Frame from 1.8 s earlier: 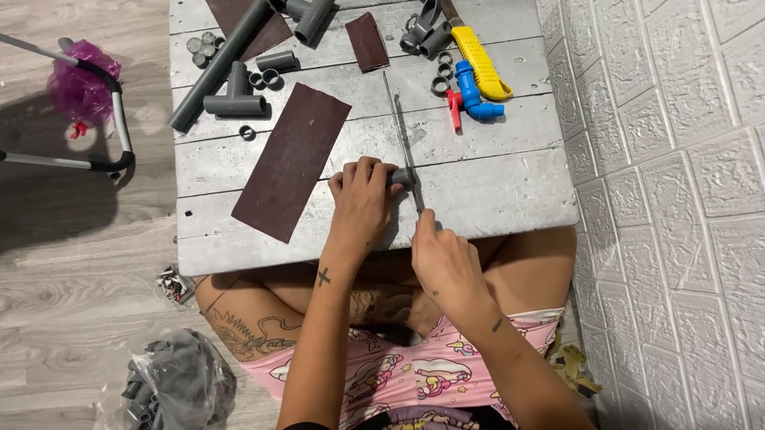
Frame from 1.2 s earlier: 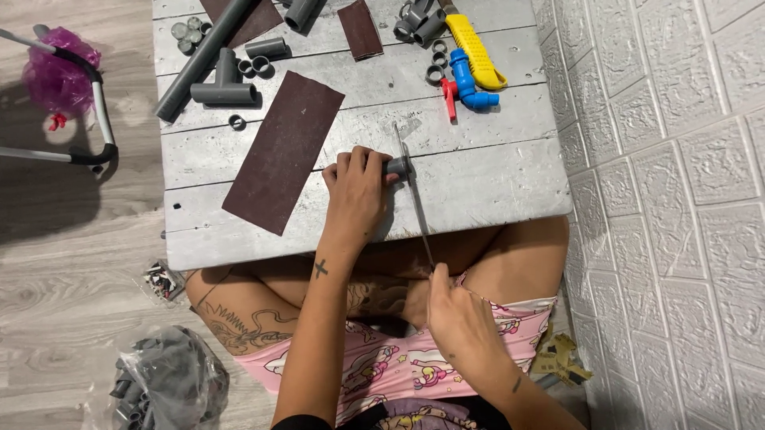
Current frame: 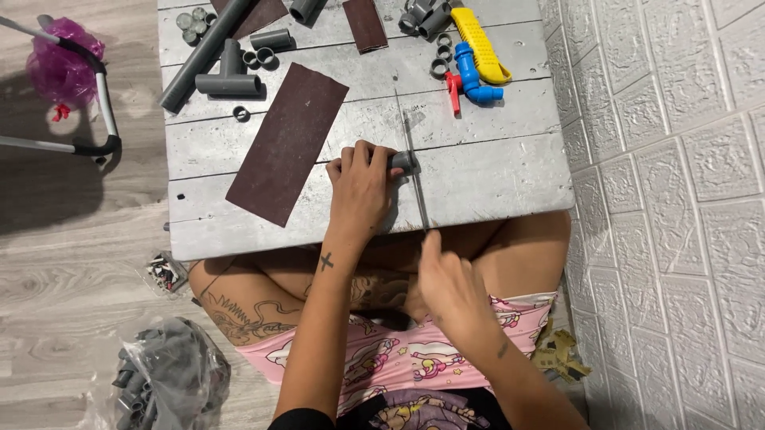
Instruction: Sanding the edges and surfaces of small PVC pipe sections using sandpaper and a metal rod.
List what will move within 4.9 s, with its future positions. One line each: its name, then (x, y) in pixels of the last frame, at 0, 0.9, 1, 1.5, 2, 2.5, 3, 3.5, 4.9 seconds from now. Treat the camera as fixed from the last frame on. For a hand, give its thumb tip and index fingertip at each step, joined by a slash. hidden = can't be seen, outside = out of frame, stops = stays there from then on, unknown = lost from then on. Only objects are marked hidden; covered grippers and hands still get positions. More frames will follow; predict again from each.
thin metal hacksaw blade: (411, 160) (415, 169) (421, 196) (405, 118) (423, 194) (410, 139) (409, 131) (423, 195) (411, 139)
right hand: (436, 269)/(436, 238) (434, 272)/(439, 259) (445, 302)/(452, 269) (425, 209)/(431, 198) (449, 288)/(453, 274) (430, 240)/(432, 220) (427, 223)/(433, 209) (450, 296)/(451, 268) (435, 239)/(436, 216)

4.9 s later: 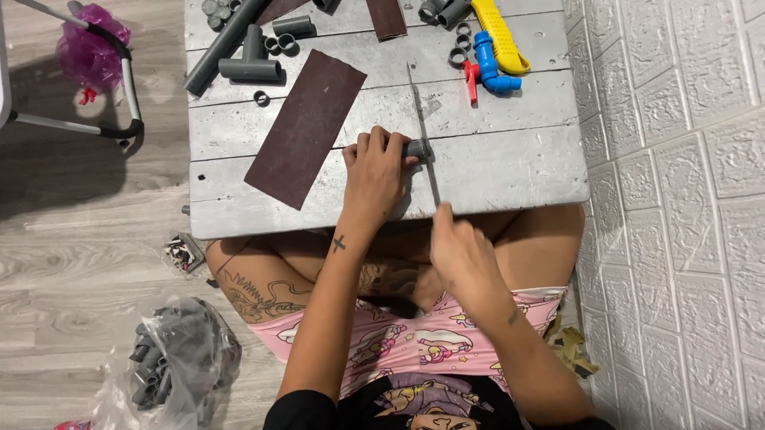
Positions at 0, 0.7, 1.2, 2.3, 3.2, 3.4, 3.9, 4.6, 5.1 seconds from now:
short gray PVC pipe: (412, 148) (413, 149) (413, 149) (401, 137) (408, 150) (407, 148) (411, 149) (404, 147) (391, 126)
thin metal hacksaw blade: (423, 134) (421, 115) (434, 171) (424, 133) (419, 129) (419, 135) (424, 125) (412, 120) (422, 113)
left hand: (417, 155)/(405, 146) (416, 155)/(403, 146) (415, 156)/(403, 142) (404, 145)/(390, 131) (411, 155)/(395, 143) (411, 155)/(396, 144) (414, 159)/(397, 150) (410, 154)/(393, 145) (373, 111)/(350, 78)
right hand: (446, 232)/(447, 210) (437, 195)/(441, 191) (451, 247)/(455, 259) (446, 210)/(441, 220) (433, 207)/(441, 213) (443, 218)/(445, 222) (438, 205)/(442, 210) (433, 201)/(438, 205) (469, 152)/(469, 153)

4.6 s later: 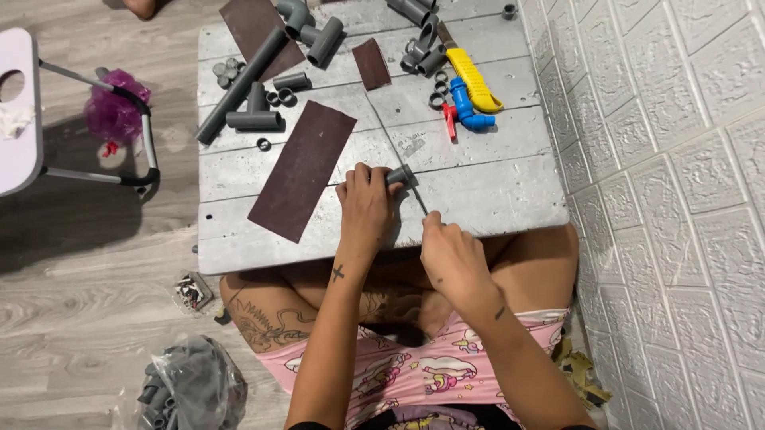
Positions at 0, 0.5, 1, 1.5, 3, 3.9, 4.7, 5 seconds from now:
short gray PVC pipe: (394, 177) (379, 159) (379, 159) (379, 159) (393, 159) stops
thin metal hacksaw blade: (396, 153) (397, 146) (397, 146) (397, 146) (404, 170) (416, 195) (413, 192) (402, 160)
left hand: (404, 184)/(388, 177) (367, 147)/(346, 119) (536, 253)/(585, 198) (379, 104)/(375, 81) (397, 171)/(387, 158) stops
right hand: (428, 226)/(434, 231) (456, 179)/(458, 180) (518, 177)/(493, 140) (526, 185)/(518, 150) (432, 248)/(435, 239) (450, 280)/(456, 284) (438, 270)/(447, 263) (425, 230)/(433, 225)

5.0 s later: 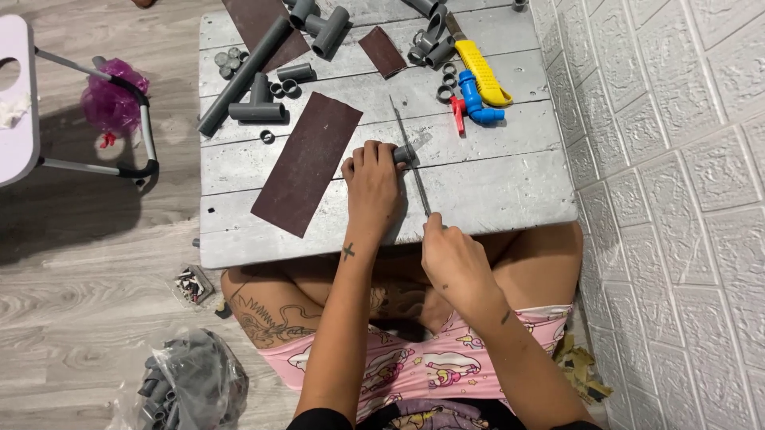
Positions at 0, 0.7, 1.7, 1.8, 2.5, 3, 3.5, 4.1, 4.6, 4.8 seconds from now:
thin metal hacksaw blade: (410, 158) (407, 141) (409, 155) (408, 152) (413, 168) (419, 184) (416, 173) (421, 187) (417, 179) (421, 187)
right hand: (430, 228)/(438, 223) (434, 221)/(436, 220) (432, 224)/(441, 226) (430, 221)/(437, 226) (438, 239)/(446, 235) (445, 257)/(455, 267) (441, 241)/(450, 247) (445, 259)/(454, 271) (446, 243)/(445, 294) (444, 261)/(453, 252)

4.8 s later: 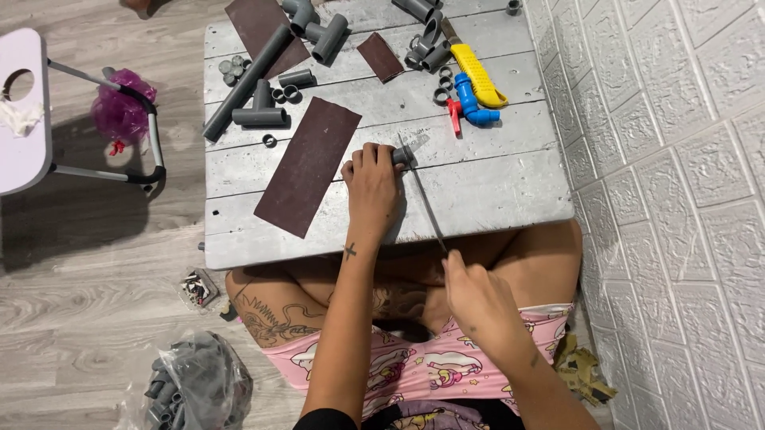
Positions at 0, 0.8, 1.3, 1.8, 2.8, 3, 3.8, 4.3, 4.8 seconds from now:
short gray PVC pipe: (399, 155) (390, 151) (360, 110) (389, 114) (346, 66) (344, 61) (371, 81) (318, 65) (289, 106)
thin metal hacksaw blade: (422, 193) (426, 198) (395, 158) (399, 116) (377, 101) (375, 97) (378, 66) (377, 119) (375, 165)
left hand: (402, 166)/(393, 156) (395, 159)/(384, 147) (369, 119)/(352, 105) (390, 126)/(377, 110) (352, 81)/(336, 63) (352, 76)/(336, 58) (375, 92)/(360, 76) (330, 77)/(315, 62) (302, 117)/(279, 100)
right hand: (446, 266)/(455, 258) (458, 263)/(469, 269) (427, 232)/(436, 230) (427, 193)/(428, 200) (417, 165)/(419, 172) (410, 171)/(418, 175) (406, 139)/(410, 150) (423, 180)/(435, 189) (436, 220)/(446, 224)

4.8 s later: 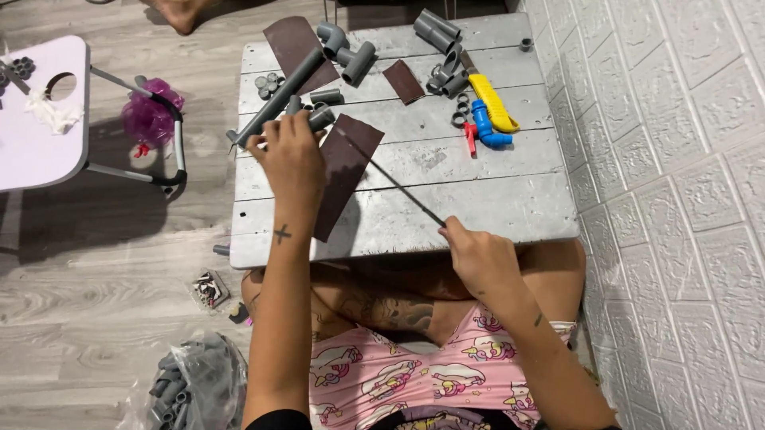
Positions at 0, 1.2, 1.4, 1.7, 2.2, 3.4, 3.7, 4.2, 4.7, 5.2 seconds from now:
short gray PVC pipe: (316, 121) (213, 175) (224, 178) (227, 196) (235, 228) (202, 221) (419, 123) (414, 97) stops
thin metal hacksaw blade: (390, 178) (517, 100) (512, 110) (525, 126) (551, 161) (552, 159) (495, 94) (426, 39) (403, 45) (414, 48)
low gray plank table: (393, 136) (385, 130) (388, 134) (394, 147) (404, 176) (403, 171) stops
left hand: (326, 131)/(308, 114) (215, 173)/(208, 168) (231, 180)/(221, 179) (231, 198)/(220, 195) (241, 230)/(229, 224) (216, 222)/(192, 222) (432, 135)/(417, 107) (423, 107)/(411, 83) (419, 109)/(408, 86) (423, 111)/(411, 91)
right hand: (444, 232)/(452, 237) (545, 157)/(546, 180) (545, 163)/(545, 174) (560, 185)/(559, 183) (584, 229)/(592, 213) (592, 226)/(589, 235) (506, 151)/(504, 146) (456, 133)/(457, 121) (444, 144)/(444, 135) (443, 146)/(447, 138)

